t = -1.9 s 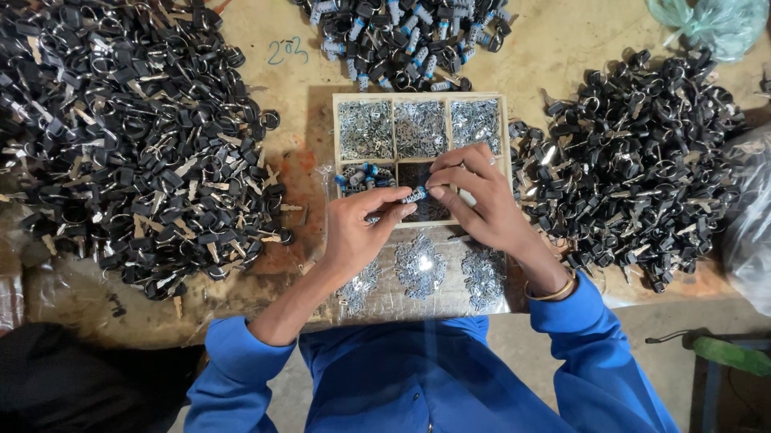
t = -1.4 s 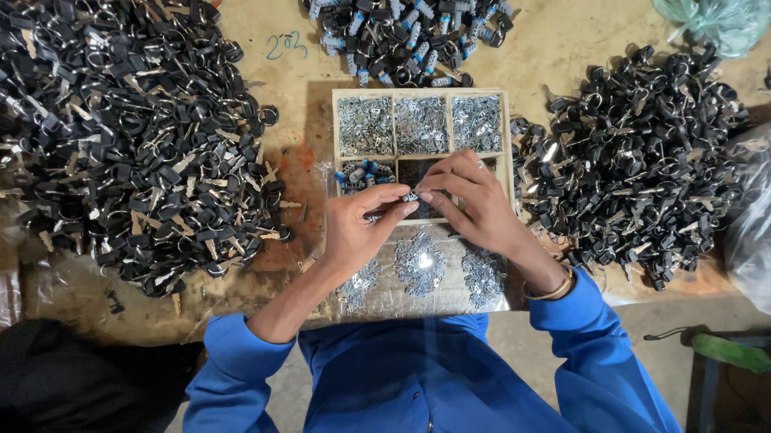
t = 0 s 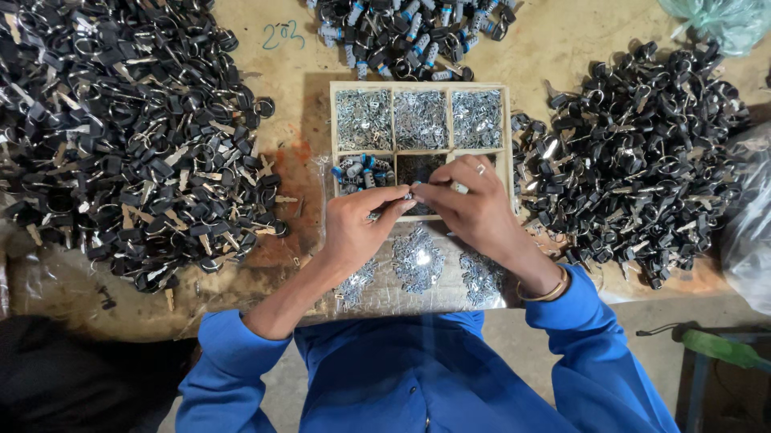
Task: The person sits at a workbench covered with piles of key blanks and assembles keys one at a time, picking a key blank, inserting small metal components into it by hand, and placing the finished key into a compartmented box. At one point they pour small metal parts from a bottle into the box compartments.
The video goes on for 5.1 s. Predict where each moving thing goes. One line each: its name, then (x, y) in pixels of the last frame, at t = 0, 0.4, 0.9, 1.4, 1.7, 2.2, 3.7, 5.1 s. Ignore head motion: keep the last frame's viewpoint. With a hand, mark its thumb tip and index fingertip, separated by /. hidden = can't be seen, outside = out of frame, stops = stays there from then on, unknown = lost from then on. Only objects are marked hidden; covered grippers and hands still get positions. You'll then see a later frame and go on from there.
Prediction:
right hand: (431, 204)/(417, 187) (429, 189)/(430, 178) (425, 192)/(424, 180) (431, 202)/(427, 186) (426, 190)/(422, 183) (425, 189)/(419, 185) (435, 191)/(435, 182) (428, 201)/(421, 189)

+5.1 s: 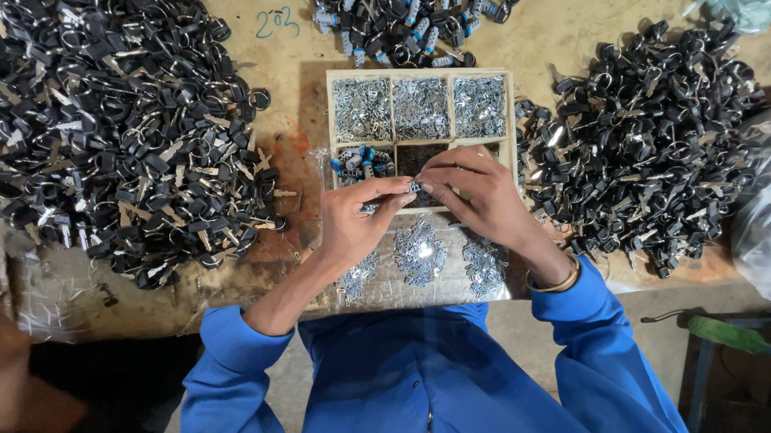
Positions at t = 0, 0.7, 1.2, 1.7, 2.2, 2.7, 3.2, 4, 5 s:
grey lock cylinder with blue cap: (414, 186) (423, 188) (420, 186) (414, 178) (395, 217) (362, 289) (409, 295) stops
left hand: (405, 195)/(405, 183) (409, 195)/(409, 183) (410, 194)/(403, 184) (409, 188)/(403, 177) (390, 226)/(379, 210) (361, 299)/(351, 289) (407, 307)/(401, 294) stops
right hand: (430, 191)/(422, 179) (438, 179)/(427, 164) (427, 188)/(423, 178) (482, 203)/(485, 195) (419, 287)/(438, 276) (403, 312)/(398, 298) (434, 300)/(432, 294) (457, 293)/(462, 270) (428, 306)/(428, 299)

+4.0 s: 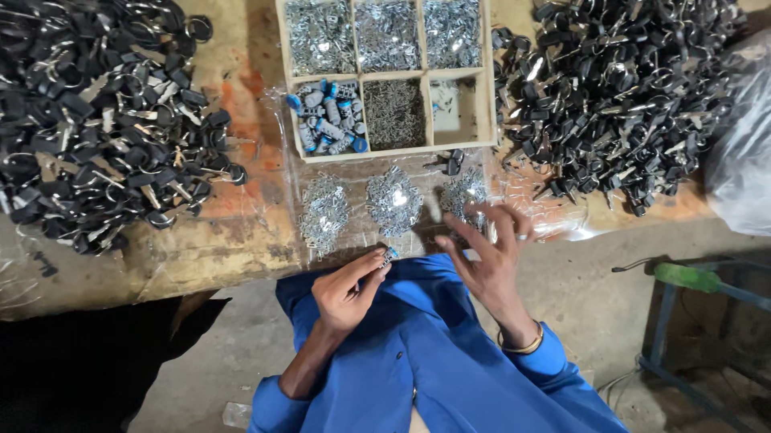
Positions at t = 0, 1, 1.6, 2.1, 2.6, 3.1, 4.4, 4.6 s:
grey lock cylinder with blue cap: (388, 256) (389, 253) (378, 253) (347, 258) (350, 259) (378, 254) stops
left hand: (384, 268)/(378, 257) (386, 266)/(379, 253) (373, 267)/(367, 256) (345, 270)/(336, 261) (351, 271)/(341, 260) (377, 266)/(368, 254) stops
right hand: (435, 247)/(439, 222) (405, 261)/(405, 253) (387, 265)/(382, 253) (364, 267)/(364, 227) (388, 271)/(378, 255) (404, 255)/(399, 248) (402, 265)/(410, 243) (413, 263)/(412, 250)

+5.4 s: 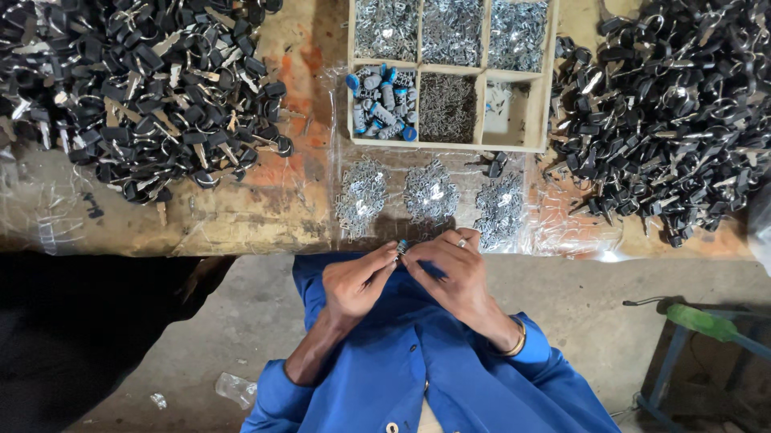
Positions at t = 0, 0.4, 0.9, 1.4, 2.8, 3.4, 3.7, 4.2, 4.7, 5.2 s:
grey lock cylinder with blue cap: (400, 249) (347, 248) (408, 248) (414, 246) (414, 248) (415, 266) (404, 259) (402, 246) stops
black-headed keys on a ring: (494, 164) (494, 164) (494, 164) (494, 164) (494, 164) (494, 164) (497, 161) (447, 236) (442, 241) (442, 241)
left hand: (393, 261)/(389, 250) (348, 259)/(337, 249) (402, 261)/(396, 247) (401, 263)/(405, 251) (404, 264)/(404, 252) (410, 277)/(417, 268) (403, 261)/(402, 250) (398, 249)/(398, 239) stops
right hand: (408, 264)/(409, 256) (388, 260)/(375, 243) (425, 255)/(424, 246) (417, 262)/(424, 253) (422, 266)/(434, 258) (418, 279)/(427, 261) (485, 175)/(497, 157) (442, 246)/(442, 232) (429, 249)/(429, 235) (426, 248)/(425, 233)

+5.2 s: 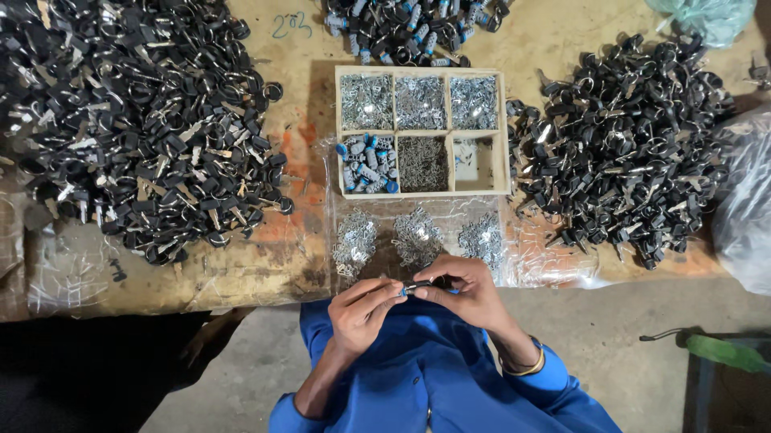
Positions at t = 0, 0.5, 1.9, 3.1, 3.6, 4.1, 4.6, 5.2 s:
grey lock cylinder with blue cap: hidden hidden hidden hidden hidden (404, 166) (405, 166) (411, 180)
black-headed keys on a ring: hidden hidden (516, 121) (495, 211) (466, 209) (459, 215) stops
left hand: (397, 295)/(396, 284) (397, 292)/(396, 282) (409, 280)/(406, 267) (454, 168)/(449, 161) (446, 153)/(438, 141) (406, 177)/(406, 160) (403, 176)/(402, 158) (410, 189)/(406, 172)
right hand: (421, 293)/(418, 278) (419, 291)/(417, 277) (513, 148)/(518, 117) (478, 221)/(489, 208) (458, 212)/(458, 198) (427, 165)/(428, 156) (425, 167)/(423, 156) (428, 177)/(418, 169)

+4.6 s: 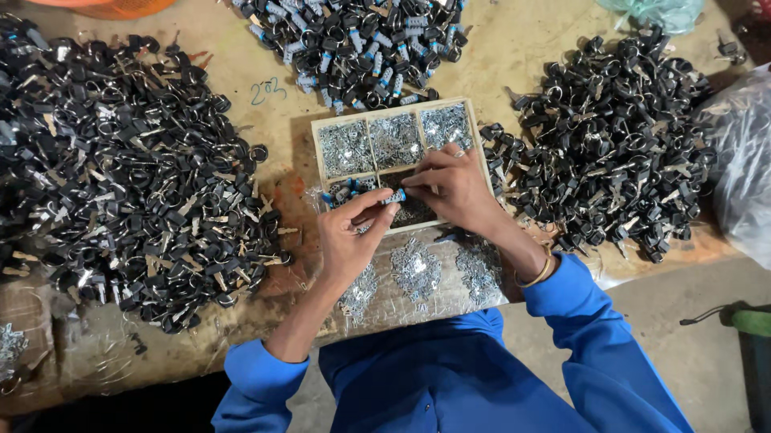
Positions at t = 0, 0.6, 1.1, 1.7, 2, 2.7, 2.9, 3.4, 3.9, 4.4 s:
grey lock cylinder with blue cap: (393, 197) (400, 210) (400, 212) (402, 213) (404, 203) (406, 207) (402, 213) (404, 216) (408, 209) (403, 213)
left hand: (392, 208)/(388, 191) (401, 219)/(394, 203) (401, 221)/(396, 208) (402, 219)/(397, 205) (399, 216)/(396, 202) (399, 219)/(397, 206) stops
right hand: (413, 195)/(408, 185) (415, 204)/(404, 199) (414, 210)/(402, 202) (413, 208)/(406, 204) (423, 203)/(412, 187) (419, 196)/(419, 186) (415, 213)/(408, 209) (414, 215)/(408, 208) (419, 201)/(413, 195) (415, 210)/(407, 204)

